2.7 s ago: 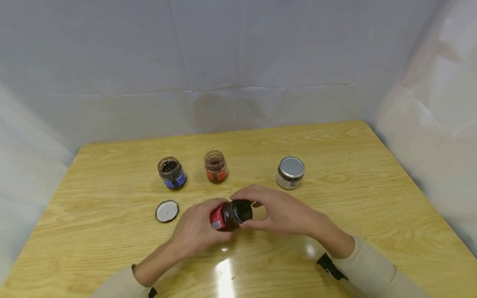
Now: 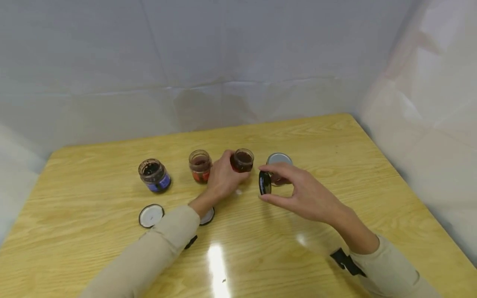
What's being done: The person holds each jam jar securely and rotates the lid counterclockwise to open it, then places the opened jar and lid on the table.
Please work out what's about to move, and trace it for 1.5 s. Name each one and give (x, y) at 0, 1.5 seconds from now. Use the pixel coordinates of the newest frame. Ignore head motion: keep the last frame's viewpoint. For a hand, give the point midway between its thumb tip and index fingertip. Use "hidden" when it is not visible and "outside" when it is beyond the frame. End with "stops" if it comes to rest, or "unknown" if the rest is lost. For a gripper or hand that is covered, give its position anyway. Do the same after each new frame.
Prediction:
left hand: (237, 162) (227, 167)

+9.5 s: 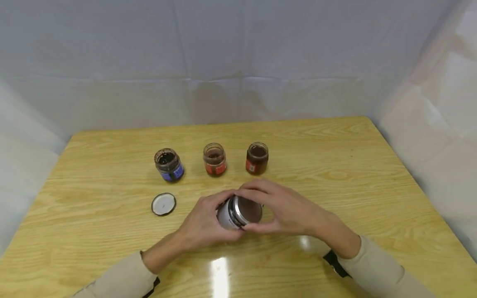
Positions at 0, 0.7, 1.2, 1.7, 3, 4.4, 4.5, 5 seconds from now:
wide jam jar with white label: (233, 213) (233, 215) (232, 216) (232, 221) (233, 219) (232, 221) (232, 221) (232, 226)
silver jar lid: (247, 209) (248, 211) (247, 211) (246, 218) (247, 214) (246, 215) (245, 216) (247, 221)
left hand: (238, 209) (238, 212) (234, 212) (236, 218) (234, 218) (233, 220) (233, 221) (235, 225)
right hand: (234, 208) (234, 210) (234, 209) (235, 216) (233, 211) (233, 213) (232, 215) (234, 221)

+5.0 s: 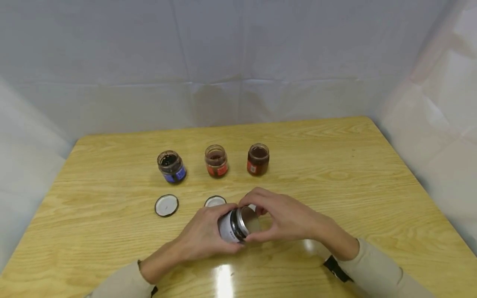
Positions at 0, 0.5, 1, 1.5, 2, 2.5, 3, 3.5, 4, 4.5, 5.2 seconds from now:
wide jam jar with white label: (233, 226) (232, 224) (232, 224) (239, 212) (248, 200) (271, 181) (293, 171) (301, 166) stops
silver jar lid: (248, 221) (246, 218) (246, 219) (258, 203) (277, 188) (292, 178) (314, 171) (321, 173) (320, 176) (320, 176) (320, 186)
left hand: (236, 225) (234, 224) (235, 221) (239, 211) (246, 198) (268, 181) (289, 170) (295, 166) (294, 166) (293, 162) (295, 174)
right hand: (235, 221) (232, 218) (235, 220) (248, 206) (267, 189) (281, 179) (301, 172) (308, 174) (309, 176) (309, 177) (310, 185)

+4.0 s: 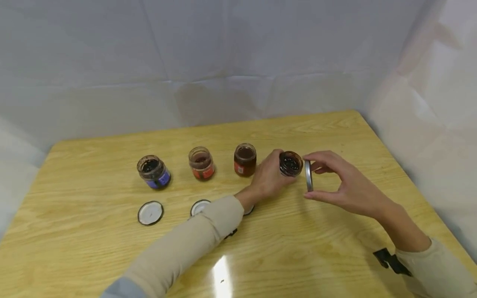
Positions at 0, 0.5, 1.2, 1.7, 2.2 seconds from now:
silver jar lid: (308, 176) (308, 177) (308, 186) (296, 196) (294, 198)
left hand: (282, 165) (282, 161) (283, 175) (273, 194) (268, 203)
right hand: (296, 177) (297, 178) (298, 185) (286, 194) (284, 197)

